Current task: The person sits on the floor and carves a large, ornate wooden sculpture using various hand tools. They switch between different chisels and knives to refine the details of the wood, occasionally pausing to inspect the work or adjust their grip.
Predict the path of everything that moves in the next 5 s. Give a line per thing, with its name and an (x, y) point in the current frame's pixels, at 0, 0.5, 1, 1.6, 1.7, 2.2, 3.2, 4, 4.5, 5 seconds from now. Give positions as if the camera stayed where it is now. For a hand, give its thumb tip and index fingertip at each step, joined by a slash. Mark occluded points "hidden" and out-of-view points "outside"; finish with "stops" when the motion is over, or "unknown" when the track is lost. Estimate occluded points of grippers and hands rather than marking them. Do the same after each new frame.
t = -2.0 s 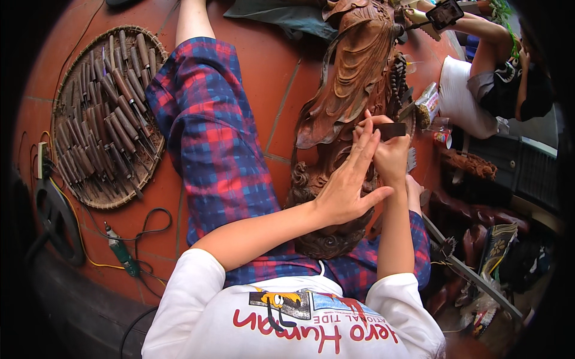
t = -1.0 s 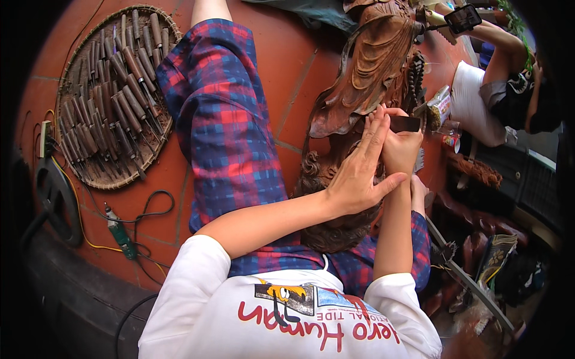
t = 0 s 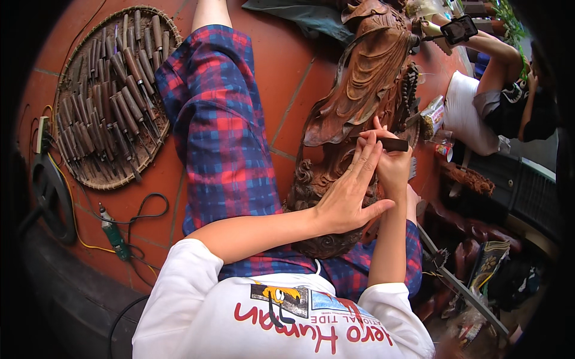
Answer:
flat metal scraper blade: (389, 144) (397, 141) (397, 133) (394, 202) (395, 213) (397, 206) (377, 152) (378, 151) (377, 150) (368, 154)
left hand: (393, 199)/(380, 135) (393, 203)/(382, 134) (398, 201)/(382, 126) (361, 206)/(364, 189) (361, 225)/(358, 217) (366, 144)/(364, 146) (228, 45)/(197, 22) stops
right hand: (371, 132)/(368, 127) (374, 129)/(369, 127) (375, 124)/(372, 120) (376, 200)/(380, 191) (378, 214)/(385, 200) (394, 201)/(386, 199) (371, 136)/(382, 147) (372, 137)/(382, 148) (367, 134)/(378, 145) (360, 135)/(368, 147)

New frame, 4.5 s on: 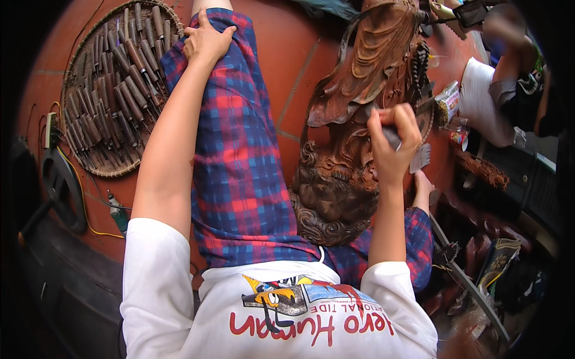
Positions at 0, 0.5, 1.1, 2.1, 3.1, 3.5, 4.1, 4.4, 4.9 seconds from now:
flat metal scraper blade: (386, 132) (377, 136) (383, 167) (400, 182) (419, 194) (410, 196) (378, 149) (373, 142) (369, 148)
left hand: (235, 25)/(199, 7) (235, 25)/(200, 7) (229, 30)/(200, 11) (216, 64)/(203, 48) (232, 118)/(210, 87) (337, 158)/(348, 145) (350, 152)/(359, 130) (351, 148)/(360, 127) (345, 144)/(353, 129)
right hand: (377, 114)/(388, 126) (368, 115)/(377, 128) (378, 156)/(388, 154) (403, 175)/(400, 164) (420, 189)/(413, 182) (411, 186)/(408, 186) (370, 139)/(375, 141) (363, 135)/(364, 136) (361, 127)/(359, 132)

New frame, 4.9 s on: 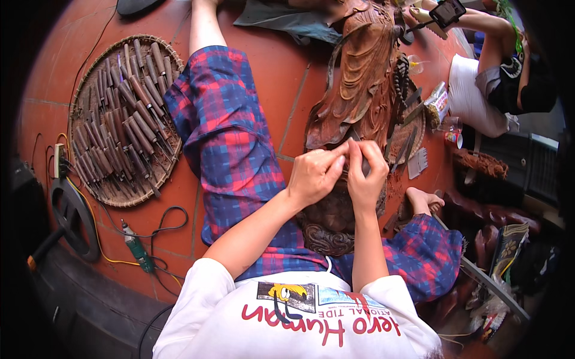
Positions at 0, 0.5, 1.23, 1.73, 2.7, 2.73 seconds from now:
flat metal scraper blade: (363, 162) (366, 154) (371, 161) (369, 160) (420, 180) (420, 180)
left hand: (342, 161)/(347, 146) (348, 163)/(351, 140) (351, 167)/(353, 141) (353, 172)/(355, 145) (336, 154)/(343, 153) (332, 149)/(339, 148)
right hand: (353, 144)/(352, 148) (357, 140)/(356, 146) (361, 143)/(358, 150) (365, 146)/(360, 154) (434, 184)/(420, 168) (436, 186)/(421, 168)

